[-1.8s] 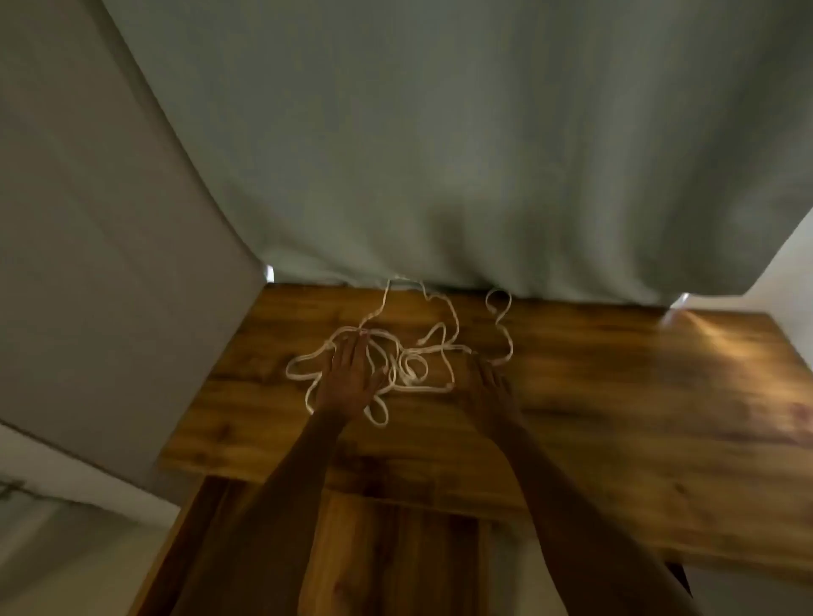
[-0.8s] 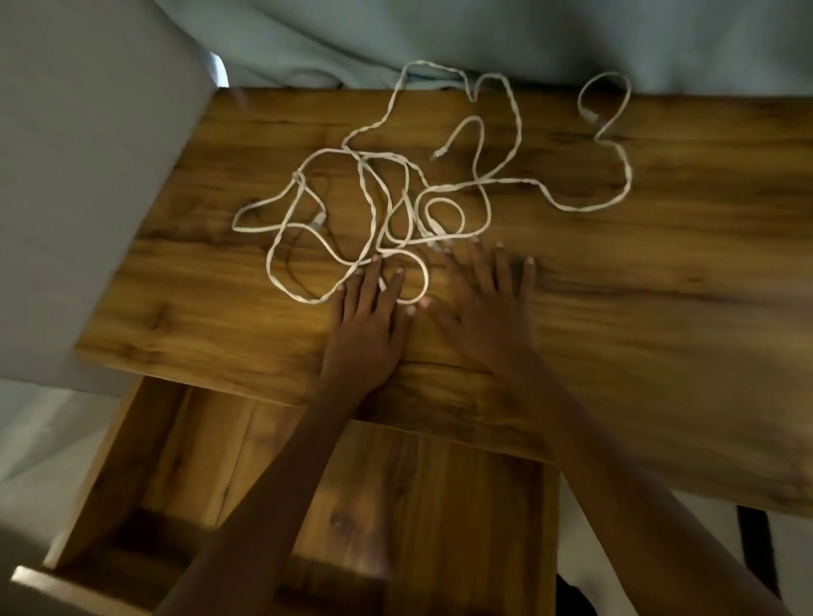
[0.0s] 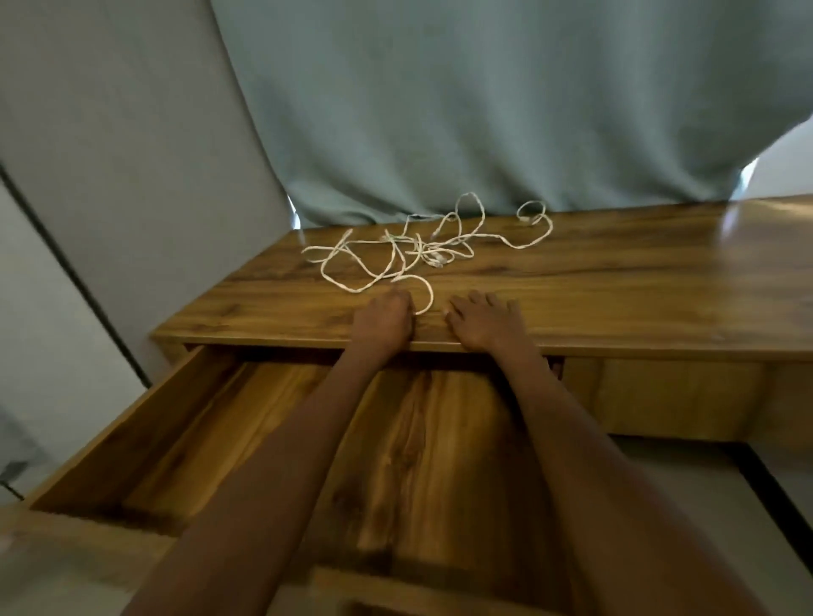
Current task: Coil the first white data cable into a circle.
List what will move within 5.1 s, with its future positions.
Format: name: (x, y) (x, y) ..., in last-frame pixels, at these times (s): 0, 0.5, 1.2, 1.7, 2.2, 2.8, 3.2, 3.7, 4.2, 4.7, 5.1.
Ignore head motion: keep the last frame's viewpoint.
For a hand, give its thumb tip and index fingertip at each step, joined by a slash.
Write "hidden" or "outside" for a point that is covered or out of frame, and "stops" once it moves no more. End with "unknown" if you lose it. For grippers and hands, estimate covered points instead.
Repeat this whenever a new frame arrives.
white twisted data cable: (387, 260) (391, 281) (398, 271) (379, 263) (375, 264) (380, 275) (388, 272) (365, 271) (385, 281) (389, 281) (364, 248)
left hand: (408, 310)/(405, 311) (405, 351)/(408, 360) (389, 276)/(363, 310) (345, 257)/(357, 263) (303, 211)/(311, 211) (368, 259)/(370, 298) (384, 255)/(353, 287) (313, 227)/(323, 235) (370, 259)/(371, 291) (394, 276)/(352, 291) (308, 223)/(294, 252)
right hand: (447, 311)/(451, 297) (437, 355)/(413, 313) (405, 285)/(401, 299) (392, 280)/(399, 283) (382, 301)/(382, 303) (388, 292)/(397, 287) (407, 264)/(401, 272) (381, 291)/(387, 293) (389, 280)/(396, 266) (409, 265)/(406, 264) (412, 274)/(405, 273)

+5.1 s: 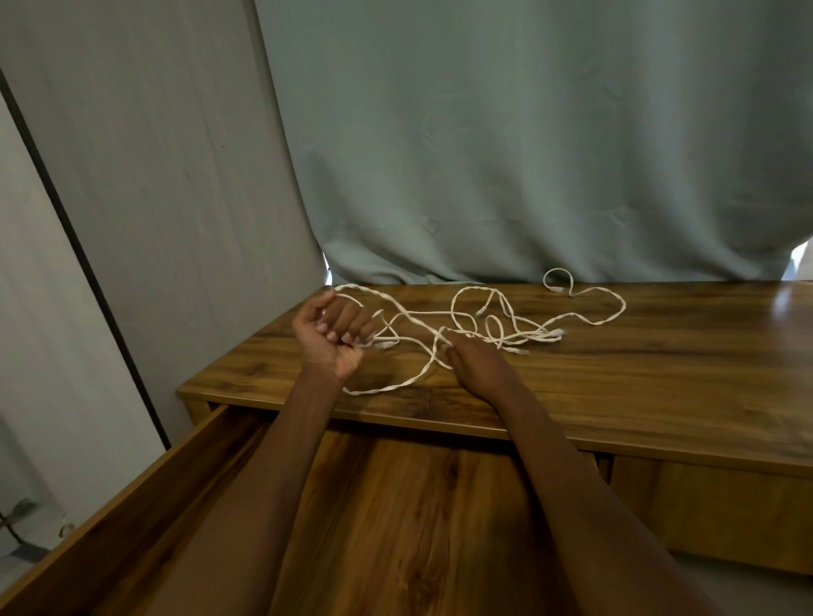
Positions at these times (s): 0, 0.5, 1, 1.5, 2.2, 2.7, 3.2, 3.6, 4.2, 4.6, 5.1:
white twisted data cable: (394, 311) (376, 318) (396, 323) (423, 326) (409, 294) (381, 277) (413, 341) (412, 350) (401, 352) (395, 333) (408, 326)
white data cable: (489, 333) (489, 333) (489, 333) (489, 333) (489, 333) (489, 333) (440, 394) (438, 404) (434, 402) (430, 392) (466, 391)
thin white data cable: (587, 312) (587, 312) (587, 312) (587, 312) (587, 312) (587, 312) (587, 312) (587, 312) (587, 312) (563, 312) (560, 300)
left hand: (345, 295)/(330, 325) (335, 277)/(363, 264) (414, 311)/(392, 339) (432, 326)/(408, 339) (386, 268)/(396, 270) (388, 249)/(392, 269) (437, 344)/(397, 354) (422, 355)/(401, 377) (414, 344)/(406, 375) (403, 328)/(399, 358) (409, 328)/(404, 357)
right hand: (444, 346)/(436, 343) (441, 358)/(427, 360) (436, 338)/(439, 340) (444, 327)/(453, 342) (457, 333)/(447, 329) (467, 317)/(459, 312) (462, 318)/(461, 322) (458, 326)/(460, 314) (410, 396)/(438, 374) (436, 378)/(453, 371) (475, 365)/(482, 353)

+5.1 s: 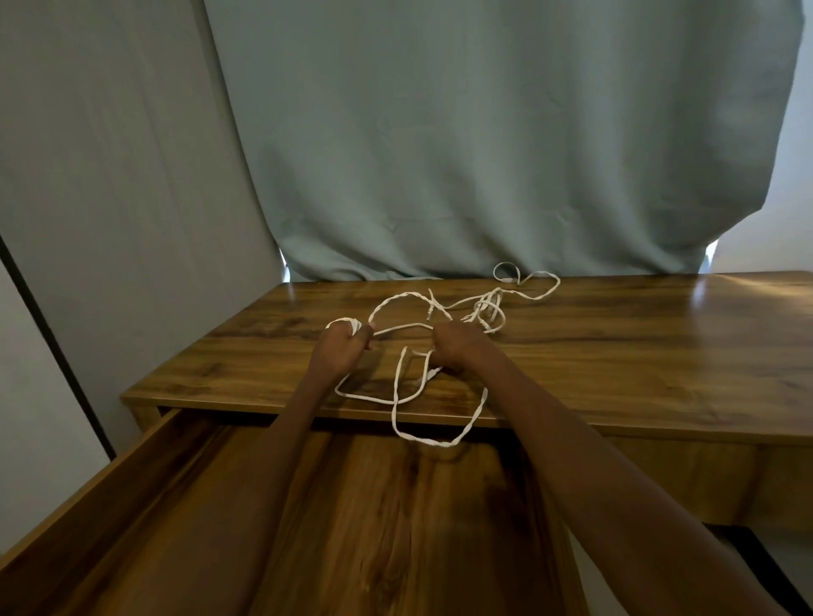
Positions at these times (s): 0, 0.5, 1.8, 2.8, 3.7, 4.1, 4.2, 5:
white twisted data cable: (368, 320) (361, 295) (372, 313) (341, 338) (351, 317) (337, 326) (338, 329) (274, 339)
white data cable: (426, 381) (454, 331) (515, 309) (519, 326) (519, 326) (519, 326) (519, 326) (542, 328)
thin white data cable: (511, 292) (482, 255) (485, 271) (477, 276) (463, 277) (458, 286) (459, 286) (464, 281)
left hand: (370, 322)/(365, 350) (354, 306)/(355, 332) (366, 329)/(369, 353) (335, 348)/(325, 375) (373, 311)/(370, 326) (357, 323)/(357, 338) (357, 325)/(357, 339) (288, 333)/(288, 335)
right hand: (434, 356)/(440, 344) (486, 321)/(493, 308) (485, 332)/(479, 316) (418, 308)/(415, 307) (401, 333)/(386, 311) (403, 339)/(399, 325) (403, 334)/(404, 328) (451, 316)/(462, 313)

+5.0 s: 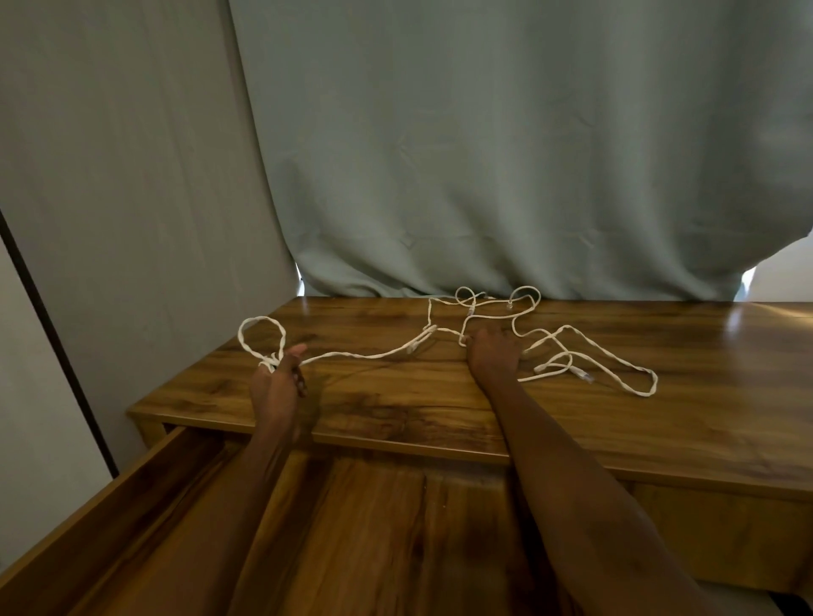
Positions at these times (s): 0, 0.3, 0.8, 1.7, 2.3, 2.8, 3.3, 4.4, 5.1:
white twisted data cable: (286, 358) (274, 364) (293, 367) (357, 355) (364, 355) (360, 353) (346, 367) (326, 375) (341, 392)
left hand: (300, 353)/(300, 354) (288, 362)/(293, 358) (307, 364)/(312, 360) (361, 358)/(369, 364) (369, 360)/(379, 363) (365, 354)/(378, 364) (349, 354)/(368, 362) (326, 349)/(353, 363) (336, 380)/(320, 406)
right hand: (470, 339)/(480, 335) (471, 339)/(482, 334) (413, 344)/(407, 336) (456, 301)/(450, 310) (466, 306)/(471, 286) (473, 292)/(477, 275) (466, 292)/(471, 277) (363, 374)/(354, 373) (405, 350)/(393, 318)

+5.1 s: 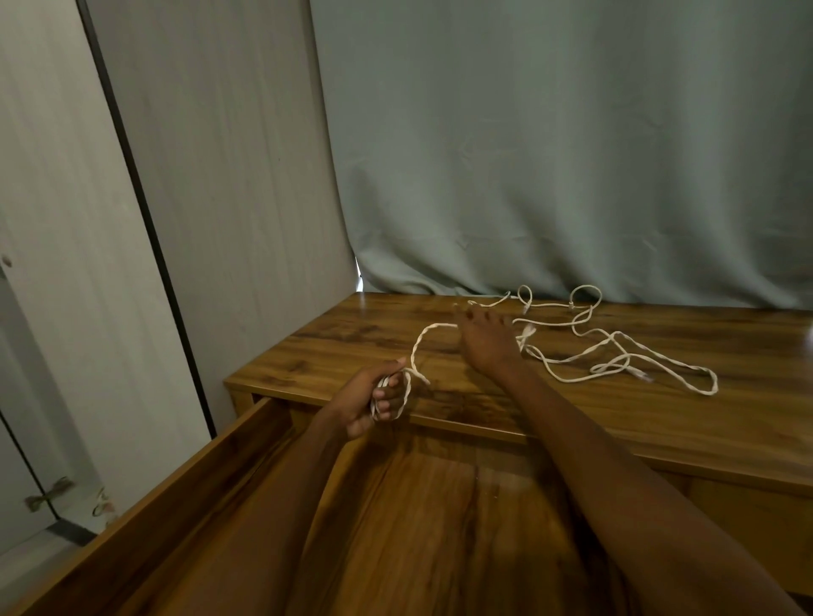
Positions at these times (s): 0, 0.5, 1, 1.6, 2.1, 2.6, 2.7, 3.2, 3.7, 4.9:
white twisted data cable: (406, 375) (385, 355) (381, 346) (368, 339) (361, 328) (399, 377) (401, 374) (358, 329) (372, 344) (414, 365)
left hand: (405, 361)/(392, 383) (369, 333)/(364, 355) (373, 330)/(361, 360) (342, 319)/(350, 336) (375, 309)/(383, 343) (415, 348)/(391, 394) (421, 353)/(388, 382) (340, 305)/(348, 321) (385, 333)/(391, 365) (407, 349)/(388, 372)
right hand: (463, 342)/(452, 311) (415, 379)/(402, 387) (417, 309)/(417, 308) (402, 356)/(413, 348) (422, 346)/(431, 342) (434, 334)/(452, 334) (431, 340)/(452, 340) (437, 371)/(426, 376) (429, 360)/(410, 375) (444, 331)/(439, 331)

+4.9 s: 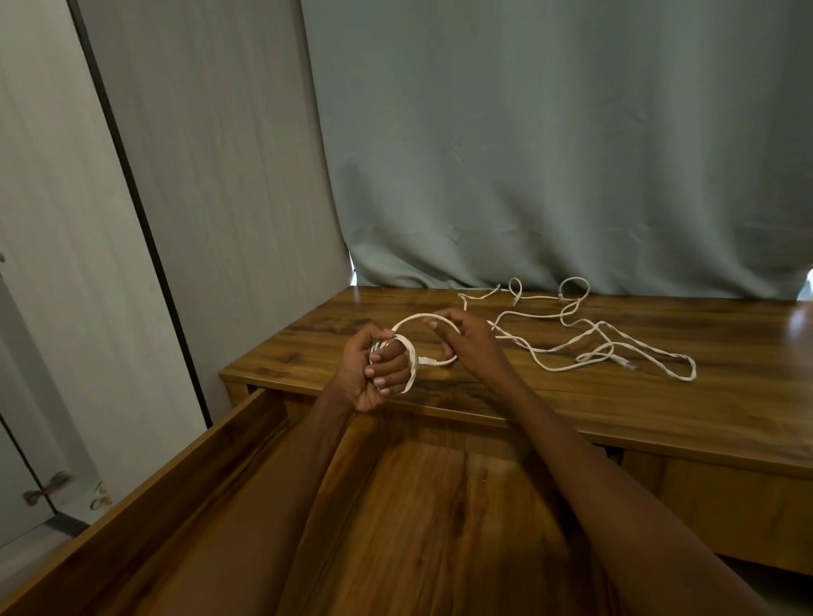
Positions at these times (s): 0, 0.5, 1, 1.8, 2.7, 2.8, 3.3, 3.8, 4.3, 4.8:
white twisted data cable: (404, 353) (398, 347) (400, 351) (439, 367) (409, 357) (412, 361) (416, 367) (431, 374) (424, 370) (431, 372)
left hand: (397, 338)/(378, 360) (419, 357)/(413, 370) (425, 375)/(418, 372) (446, 375)/(436, 362) (412, 347)/(423, 349) (412, 347)/(424, 355) (406, 346)/(419, 366) (423, 349)/(436, 373) (417, 347)/(432, 369) (424, 348)/(442, 367)
right hand: (433, 321)/(429, 321) (444, 341)/(430, 329) (403, 363)/(406, 339) (440, 351)/(433, 348) (452, 338)/(448, 342) (455, 335)/(450, 335) (472, 333)/(461, 324) (470, 339)/(463, 331) (459, 346)/(454, 339) (449, 349)/(444, 339)

